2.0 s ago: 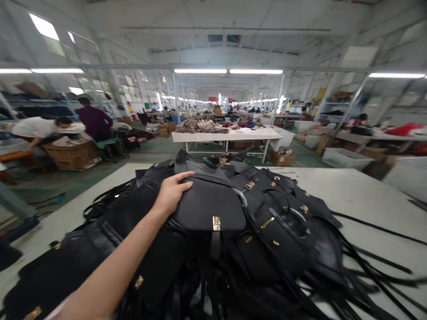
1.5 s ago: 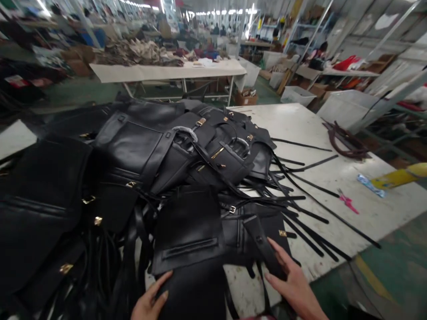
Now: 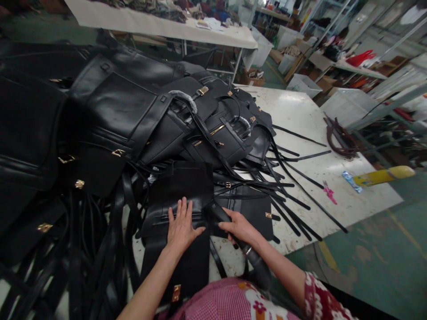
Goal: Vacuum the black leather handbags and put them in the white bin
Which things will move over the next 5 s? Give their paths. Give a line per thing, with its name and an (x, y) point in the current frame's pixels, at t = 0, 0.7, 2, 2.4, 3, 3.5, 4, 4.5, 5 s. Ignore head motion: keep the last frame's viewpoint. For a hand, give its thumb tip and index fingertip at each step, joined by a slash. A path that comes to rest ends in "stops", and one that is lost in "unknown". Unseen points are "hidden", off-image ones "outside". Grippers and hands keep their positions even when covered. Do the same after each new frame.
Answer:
black leather handbag with gold clasp: (177, 220) (176, 229) hidden (102, 84) hidden hidden hidden hidden hidden
black leather handbag with gold clasp: (244, 206) (244, 206) (244, 206) (244, 206) (226, 204) (220, 206) (230, 216) (237, 214) (232, 213)
black vacuum nozzle with hose: (225, 220) (219, 236) hidden (284, 242) (244, 232) (259, 197) (283, 231) (268, 220) (272, 217)
left hand: (200, 227)/(191, 203) (189, 240)/(183, 218) unknown
right hand: (224, 230)/(218, 219) (217, 248)/(207, 233) unknown

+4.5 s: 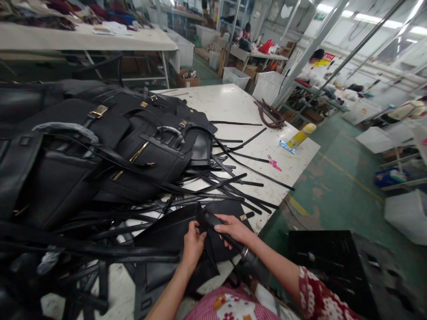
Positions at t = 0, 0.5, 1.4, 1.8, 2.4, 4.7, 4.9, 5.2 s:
black leather handbag with gold clasp: (183, 242) (180, 242) (177, 252) (176, 253) (178, 255) hidden (185, 265) (190, 261)
black vacuum nozzle with hose: (220, 227) (222, 222) (212, 219) (212, 212) (218, 222) outside outside (171, 319)
left hand: (203, 231)/(200, 227) (205, 231)/(200, 226) (212, 257)/(218, 236) (211, 260)/(218, 238) (211, 264)/(218, 240) unknown
right hand: (216, 228)/(211, 216) (216, 219)/(213, 208) (206, 216)/(204, 214) (207, 208)/(206, 207) (212, 219)/(209, 215) outside outside outside

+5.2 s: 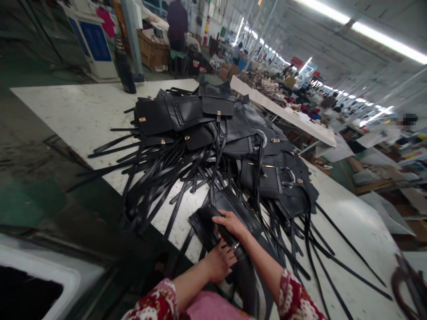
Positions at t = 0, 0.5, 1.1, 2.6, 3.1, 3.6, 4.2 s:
black leather handbag with gold clasp: (237, 227) (236, 232) (236, 240) (229, 288) (221, 278) (215, 269) (227, 249)
black vacuum nozzle with hose: (220, 224) (223, 226) (223, 248) hidden (240, 319) (246, 306) (265, 297)
right hand: (215, 221)/(212, 220) (218, 221)/(218, 209) (224, 264)/(216, 234) unknown

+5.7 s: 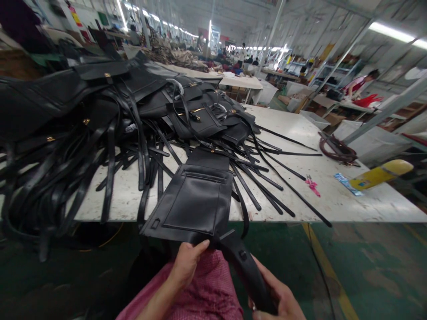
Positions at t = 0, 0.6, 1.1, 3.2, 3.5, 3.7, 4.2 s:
black leather handbag with gold clasp: (199, 197) (194, 198) (190, 200) hidden (168, 201) (164, 206) (167, 208)
black vacuum nozzle with hose: (248, 268) (254, 254) (234, 245) (242, 182) (244, 196) (235, 201) (193, 183)
right hand: outside/(244, 257) (252, 284)/(249, 239) (230, 265)/(234, 231) (240, 181)/(242, 178) (243, 204)/(241, 191) (237, 213)/(232, 196) (191, 190)/(188, 179)

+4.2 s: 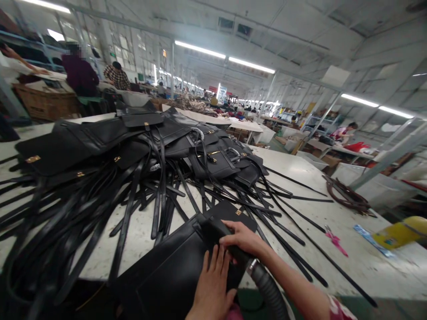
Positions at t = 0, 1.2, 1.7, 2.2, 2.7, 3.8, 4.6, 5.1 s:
black leather handbag with gold clasp: (187, 262) hidden hidden (191, 254) (207, 242) (209, 255) (208, 255) (219, 265)
black vacuum nozzle with hose: (223, 236) hidden hidden (290, 268) (314, 300) outside outside (185, 303)

